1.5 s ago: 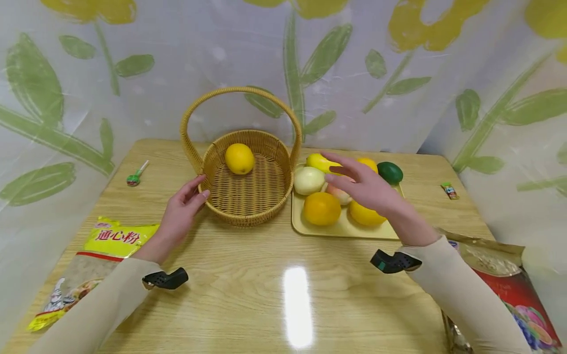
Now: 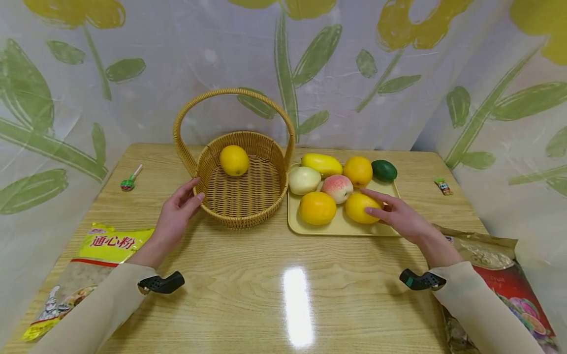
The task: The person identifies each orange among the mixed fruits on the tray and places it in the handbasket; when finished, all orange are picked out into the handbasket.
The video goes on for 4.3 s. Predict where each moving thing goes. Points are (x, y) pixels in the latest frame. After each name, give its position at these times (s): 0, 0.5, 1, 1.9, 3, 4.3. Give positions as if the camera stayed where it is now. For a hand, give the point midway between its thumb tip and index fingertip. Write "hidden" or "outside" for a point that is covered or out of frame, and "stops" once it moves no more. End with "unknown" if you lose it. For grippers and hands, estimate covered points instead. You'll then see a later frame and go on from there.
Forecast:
orange: (363, 207) (367, 208) (375, 209) (370, 209) (318, 180) (253, 151)
right hand: (355, 200) (358, 199) (366, 199) (354, 202) (307, 172) (244, 140)

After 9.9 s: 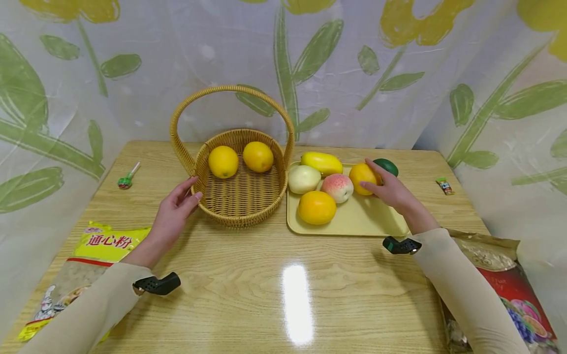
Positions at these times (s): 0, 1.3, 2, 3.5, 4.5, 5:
orange: (363, 179) (364, 153) (306, 165) (226, 186) (220, 191) (222, 194)
right hand: (355, 170) (356, 144) (296, 155) (211, 180) (213, 182) (250, 171)

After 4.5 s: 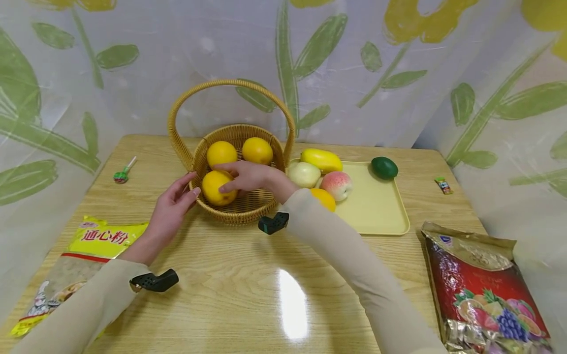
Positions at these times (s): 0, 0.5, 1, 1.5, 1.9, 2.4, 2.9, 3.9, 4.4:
orange: (322, 201) (322, 201) (322, 201) (322, 201) (322, 201) (322, 201) (317, 207) (314, 209) (315, 211)
right hand: (211, 178) (250, 168) (351, 164) (363, 192) (338, 201) (326, 204) (321, 200) (305, 202) (306, 204)

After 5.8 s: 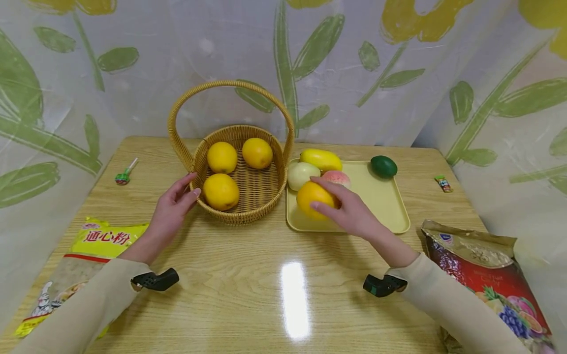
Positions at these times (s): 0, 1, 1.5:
orange: (316, 200) (273, 155) (255, 161)
right hand: (304, 191) (260, 142) (243, 151)

